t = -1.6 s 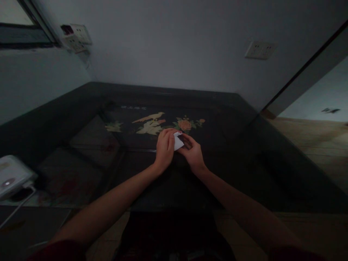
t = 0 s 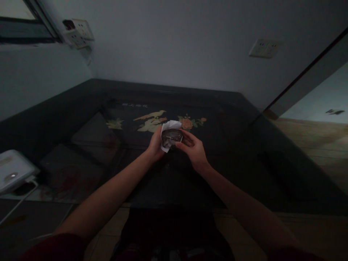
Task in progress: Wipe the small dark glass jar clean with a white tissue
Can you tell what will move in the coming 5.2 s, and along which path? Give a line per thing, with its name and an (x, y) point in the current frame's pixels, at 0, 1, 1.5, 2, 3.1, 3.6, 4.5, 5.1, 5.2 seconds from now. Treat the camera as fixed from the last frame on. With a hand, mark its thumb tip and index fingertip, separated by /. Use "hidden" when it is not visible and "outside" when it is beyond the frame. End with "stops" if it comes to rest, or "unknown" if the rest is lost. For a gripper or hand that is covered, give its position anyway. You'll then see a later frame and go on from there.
small dark glass jar: (173, 138) (176, 138) (178, 138) (180, 138) hidden (192, 134) (188, 136) (186, 132) (187, 132)
white tissue: (168, 129) (171, 129) (170, 130) (169, 130) (185, 137) (183, 135) (181, 131) (174, 126) (174, 127)
left hand: (169, 125)/(176, 127) (169, 127)/(175, 127) (172, 130)/(176, 131) (166, 124)/(171, 124) (181, 137)/(188, 124) (188, 145)/(186, 123) (178, 138)/(186, 131) (172, 128)/(171, 141) (171, 128)/(169, 143)
right hand: (175, 143)/(178, 130) (178, 140)/(183, 129) (175, 143)/(181, 129) (179, 139)/(183, 131) (180, 139)/(183, 129) (188, 133)/(186, 128) (191, 131)/(187, 129) (191, 132)/(186, 127) (194, 130)/(188, 127)

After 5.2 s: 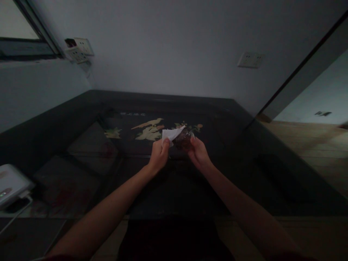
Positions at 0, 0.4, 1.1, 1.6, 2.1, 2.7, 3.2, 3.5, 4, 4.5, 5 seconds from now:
small dark glass jar: (183, 139) (186, 146) (185, 139) (183, 144) (180, 143) (186, 146) (180, 142) (186, 139) (187, 148) (181, 144) (182, 143)
white tissue: (171, 135) (180, 139) (172, 135) (178, 139) (170, 134) (181, 140) (171, 134) (174, 136) (182, 144) (173, 135) (175, 136)
left hand: (168, 136)/(167, 150) (178, 149)/(187, 142) (170, 140)/(170, 151) (176, 146)/(184, 138) (168, 135)/(171, 148) (178, 149)/(186, 137) (171, 136)/(173, 147) (175, 141)/(178, 146) (180, 152)/(190, 138) (174, 137)/(176, 147) (175, 139)/(177, 147)
right hand: (190, 137)/(185, 135) (185, 140)/(182, 137) (192, 136)/(185, 134) (180, 144)/(179, 138) (184, 140)/(181, 138) (184, 141)/(181, 138) (184, 140)/(180, 139) (192, 134)/(185, 134) (186, 138)/(184, 137) (180, 143)/(179, 139) (182, 142)/(180, 140)

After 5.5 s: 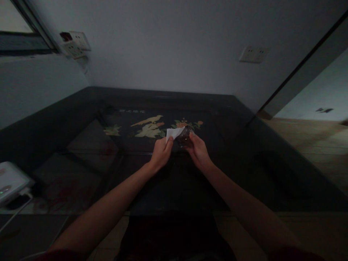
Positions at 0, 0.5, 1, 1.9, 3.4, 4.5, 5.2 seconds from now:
left hand: (172, 137)/(170, 149) (176, 139)/(181, 141) (172, 136)/(172, 147) (172, 134)/(175, 143) (174, 137)/(180, 138) (173, 138)/(180, 140) (168, 130)/(172, 138)
right hand: (189, 133)/(185, 133) (181, 139)/(179, 137) (187, 134)/(184, 135) (177, 143)/(176, 137) (181, 139)/(179, 137) (195, 131)/(186, 132) (184, 140)/(177, 139)

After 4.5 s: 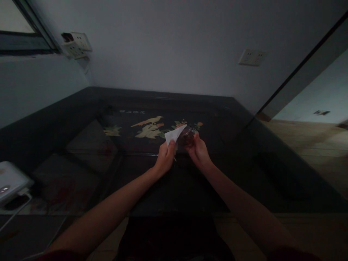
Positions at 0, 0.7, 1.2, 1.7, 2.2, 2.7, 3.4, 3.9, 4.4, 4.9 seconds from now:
small dark glass jar: (186, 137) (177, 143) (177, 144) (183, 139) (182, 144) (182, 139) (183, 140) (183, 142) (186, 139) (177, 144)
left hand: (173, 139)/(180, 141) (168, 131)/(172, 139) (171, 131)/(176, 137) (171, 135)/(171, 147) (177, 142)/(181, 143) (172, 135)/(168, 147) (174, 137)/(175, 146) (175, 141)/(178, 145) (174, 142)/(174, 151) (170, 134)/(169, 146)
right hand: (195, 133)/(186, 133) (184, 141)/(177, 140) (181, 142)/(175, 141) (193, 133)/(184, 135) (185, 138)/(179, 138) (190, 134)/(183, 135) (187, 136)/(181, 138) (186, 137)/(179, 138) (192, 133)/(183, 134) (183, 140)/(176, 142)

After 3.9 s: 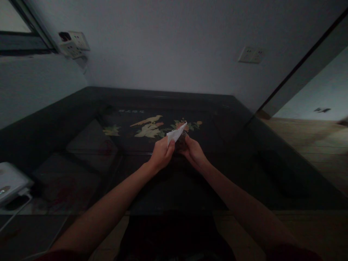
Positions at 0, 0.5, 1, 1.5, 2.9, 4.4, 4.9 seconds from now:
left hand: (174, 140)/(177, 144) (172, 141)/(173, 150) (169, 133)/(168, 145) (170, 136)/(169, 148) (172, 137)/(171, 148) (171, 136)/(169, 148) (178, 146)/(187, 135)
right hand: (185, 136)/(178, 137) (191, 131)/(182, 133) (181, 139)/(175, 141) (196, 129)/(185, 130) (183, 136)/(178, 138) (193, 130)/(184, 131) (181, 138)/(177, 138)

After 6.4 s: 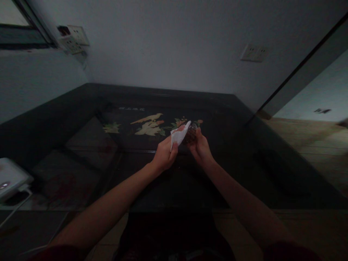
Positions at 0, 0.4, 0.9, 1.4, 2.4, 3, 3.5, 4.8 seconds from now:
small dark glass jar: (190, 134) (183, 137) (183, 144) (180, 139) (191, 130) (214, 130) (211, 134) (209, 135)
white tissue: (179, 136) (173, 128) (180, 135) (172, 128) (172, 132) (178, 143) (181, 145) (185, 146)
left hand: (177, 143)/(185, 134) (172, 131)/(173, 143) (178, 140)/(187, 136) (172, 131)/(178, 135) (170, 131)/(176, 136) (177, 140)/(178, 137) (178, 140)/(179, 142) (177, 141)/(177, 132)
right hand: (198, 128)/(187, 128) (191, 131)/(180, 133) (182, 136)/(177, 136) (184, 136)/(179, 136) (203, 123)/(192, 125) (208, 132)/(216, 123) (205, 137)/(211, 126) (203, 135)/(207, 126)

